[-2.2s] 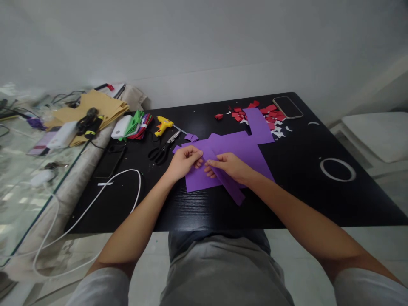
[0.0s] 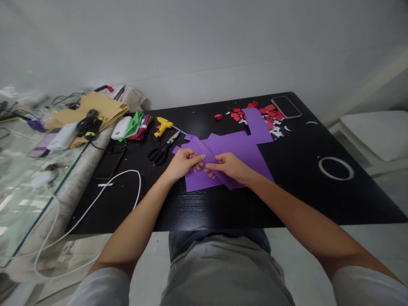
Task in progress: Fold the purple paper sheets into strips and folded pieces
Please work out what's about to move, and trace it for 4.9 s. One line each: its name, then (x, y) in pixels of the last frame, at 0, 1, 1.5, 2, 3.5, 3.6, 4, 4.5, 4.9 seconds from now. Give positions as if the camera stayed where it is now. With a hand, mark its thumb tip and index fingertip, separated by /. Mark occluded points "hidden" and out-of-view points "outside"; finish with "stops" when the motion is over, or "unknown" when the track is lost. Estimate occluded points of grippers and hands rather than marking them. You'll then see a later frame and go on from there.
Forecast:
long purple paper strip: (212, 162) (209, 161) (209, 166) (205, 168) (201, 183) (201, 181) (201, 179) (199, 178) (193, 179)
left hand: (209, 158)/(200, 162) (206, 155)/(198, 161) (205, 154)/(200, 153) unknown
right hand: (202, 166)/(204, 166) (208, 153)/(202, 161) (206, 164)/(204, 160) (203, 171)/(209, 161) (205, 158)/(210, 160) (207, 157)/(212, 159) stops

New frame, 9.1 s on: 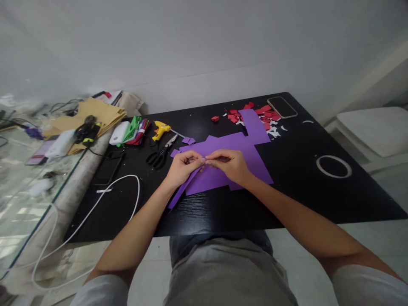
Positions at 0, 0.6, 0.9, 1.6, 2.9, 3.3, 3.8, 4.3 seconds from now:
right hand: (205, 162)/(206, 159) (206, 158)/(207, 161) (206, 161)/(207, 160) (206, 159)/(207, 160) stops

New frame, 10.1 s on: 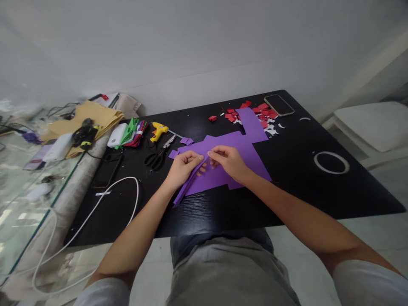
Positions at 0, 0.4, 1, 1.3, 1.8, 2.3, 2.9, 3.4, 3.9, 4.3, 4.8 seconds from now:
long purple paper strip: (193, 173) (194, 170) (194, 169) (194, 169) (197, 166) (197, 166) (198, 166) (200, 163) stops

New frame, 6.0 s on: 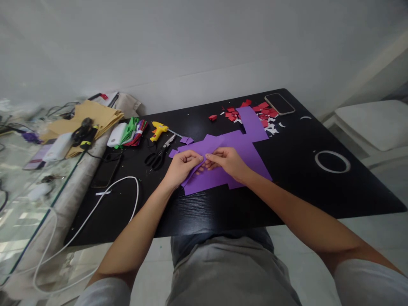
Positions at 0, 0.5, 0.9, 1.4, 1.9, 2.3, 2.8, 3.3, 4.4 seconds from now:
long purple paper strip: (203, 159) (206, 156) (206, 155) (207, 154) (209, 153) (210, 151) (214, 147) (217, 144) (217, 145)

